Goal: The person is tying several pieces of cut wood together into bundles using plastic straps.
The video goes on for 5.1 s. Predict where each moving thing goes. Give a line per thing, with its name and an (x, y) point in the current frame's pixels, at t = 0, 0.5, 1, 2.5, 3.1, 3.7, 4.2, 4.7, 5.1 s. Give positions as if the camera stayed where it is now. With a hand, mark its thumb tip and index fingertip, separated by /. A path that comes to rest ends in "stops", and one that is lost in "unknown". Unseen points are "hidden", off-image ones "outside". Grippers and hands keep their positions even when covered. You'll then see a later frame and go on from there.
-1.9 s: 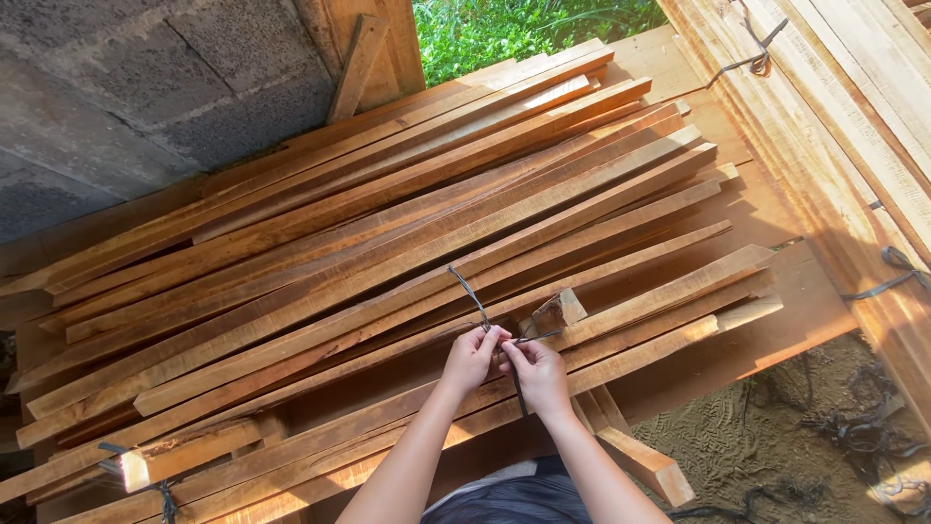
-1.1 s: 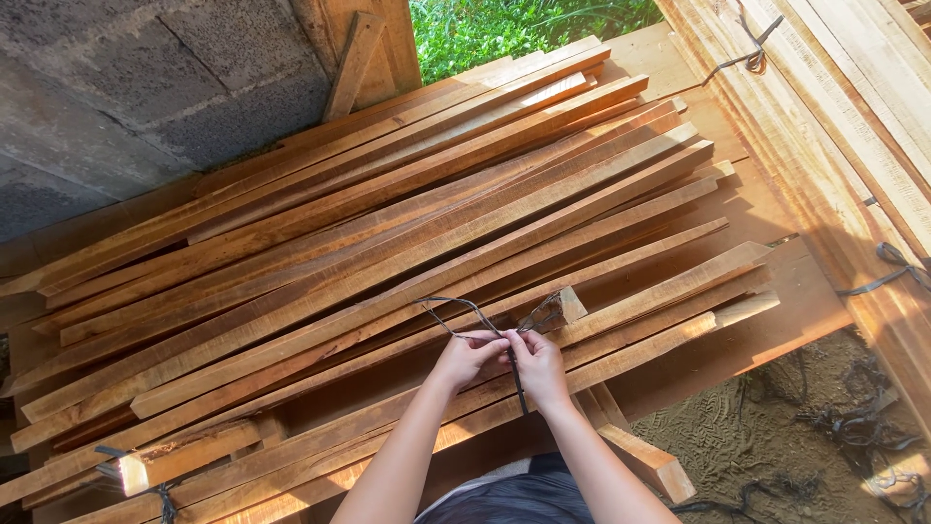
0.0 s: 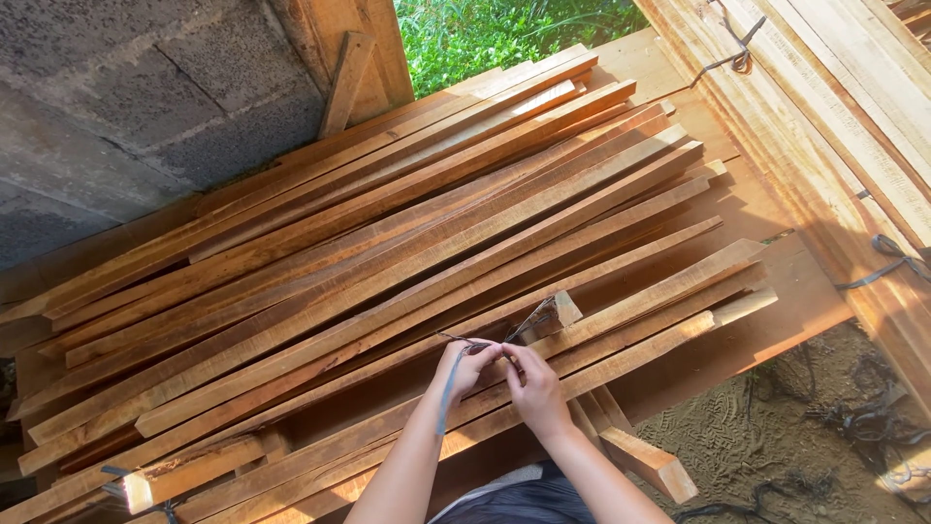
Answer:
black plastic strap: (499, 348) (500, 359) (497, 339) (511, 368) (505, 359) (512, 375) (505, 372) stops
left hand: (496, 351)/(502, 352) (500, 355)/(498, 358) (494, 324)/(502, 337) (509, 356)/(502, 371) (499, 343)/(505, 358) (488, 332)/(486, 349) (490, 333)/(495, 359) (487, 338)/(496, 349) (484, 337)/(495, 348)
right hand: (508, 370)/(503, 346) (509, 376)/(497, 373) (505, 348)/(496, 353) (513, 386)/(517, 386) (510, 369)/(512, 367) (532, 371)/(521, 392) (511, 404)/(513, 405) (504, 370)/(499, 358) (506, 365)/(503, 361)

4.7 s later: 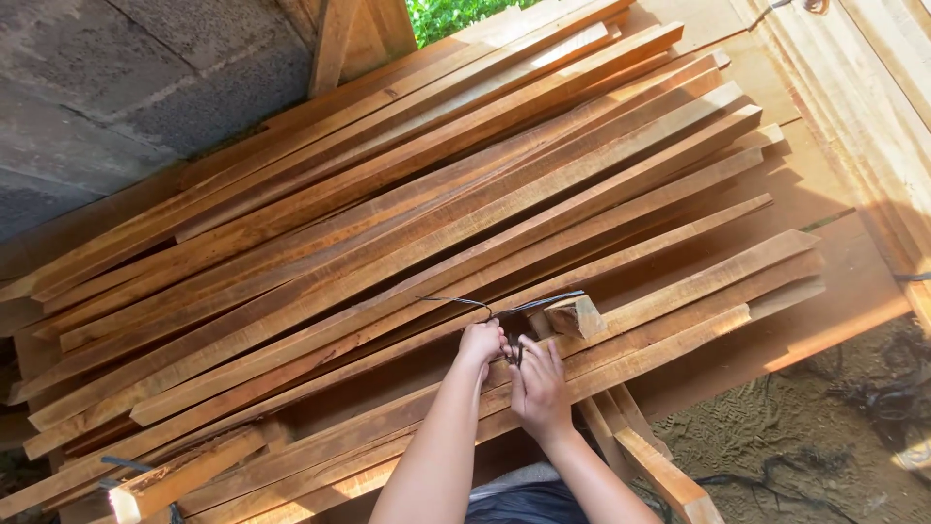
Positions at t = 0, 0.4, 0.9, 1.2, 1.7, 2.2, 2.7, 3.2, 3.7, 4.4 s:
black plastic strap: (511, 349) (508, 353) (507, 357) (508, 359) (510, 368) (505, 362) (506, 355) (499, 338) (506, 343) (510, 349)
left hand: (493, 320)/(502, 332) (491, 316)/(501, 328) (490, 320)/(499, 328) (487, 315)/(500, 328) (509, 375)/(509, 357) (506, 324)/(513, 339) (498, 320)/(504, 336) (492, 320)/(500, 332) (498, 316)/(504, 325) (490, 362)/(496, 357)
right hand: (510, 365)/(505, 351) (512, 358)/(509, 354) (515, 393)/(511, 393) (512, 397)/(512, 390) (513, 397)/(512, 387) (507, 393)/(508, 386) (511, 387)/(511, 383) (507, 354)/(500, 371) (507, 357)/(505, 349) (513, 351)/(513, 363)

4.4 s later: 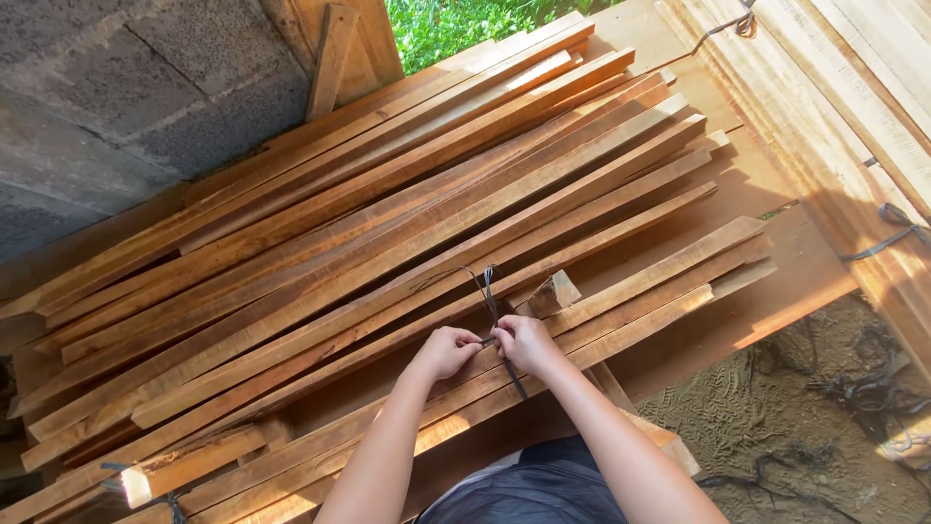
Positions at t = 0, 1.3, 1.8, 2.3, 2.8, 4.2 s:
left hand: (476, 350)/(482, 345) (494, 337)/(496, 337) (494, 338)/(496, 338) (494, 337)/(496, 337) (493, 332)/(494, 333) (471, 316)/(462, 323)
right hand: (495, 334)/(496, 345) (504, 332)/(505, 333) (508, 346)/(507, 346) (507, 340)/(502, 335) (507, 334)/(496, 333) (490, 363)/(499, 370)

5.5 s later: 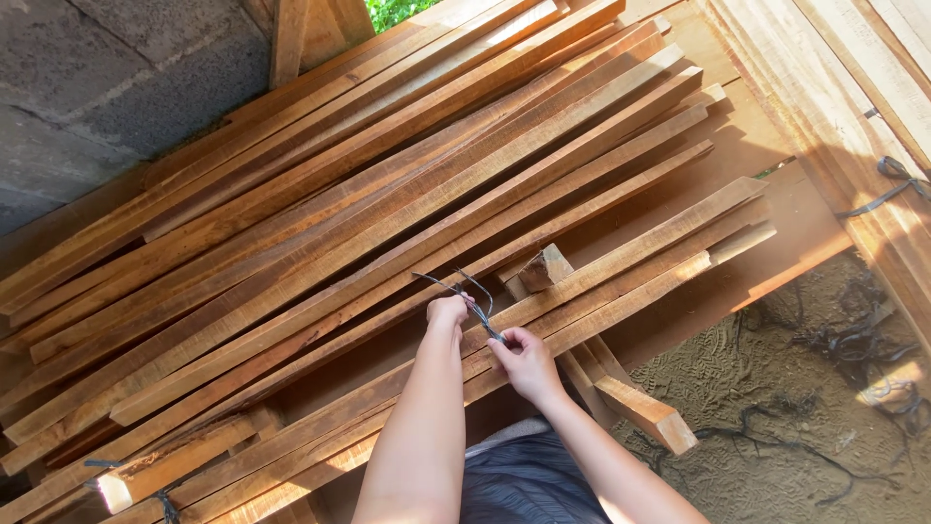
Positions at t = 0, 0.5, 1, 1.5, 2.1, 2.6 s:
left hand: (470, 293)/(468, 303) (467, 300)/(471, 304) (458, 308)/(445, 305) (442, 412)/(421, 355) (445, 410)/(419, 356) (504, 319)/(473, 339)
right hand: (490, 342)/(494, 347) (493, 345)/(496, 353) (466, 378)/(477, 333) (482, 407)/(461, 320) (485, 401)/(495, 310) (493, 353)/(476, 358)

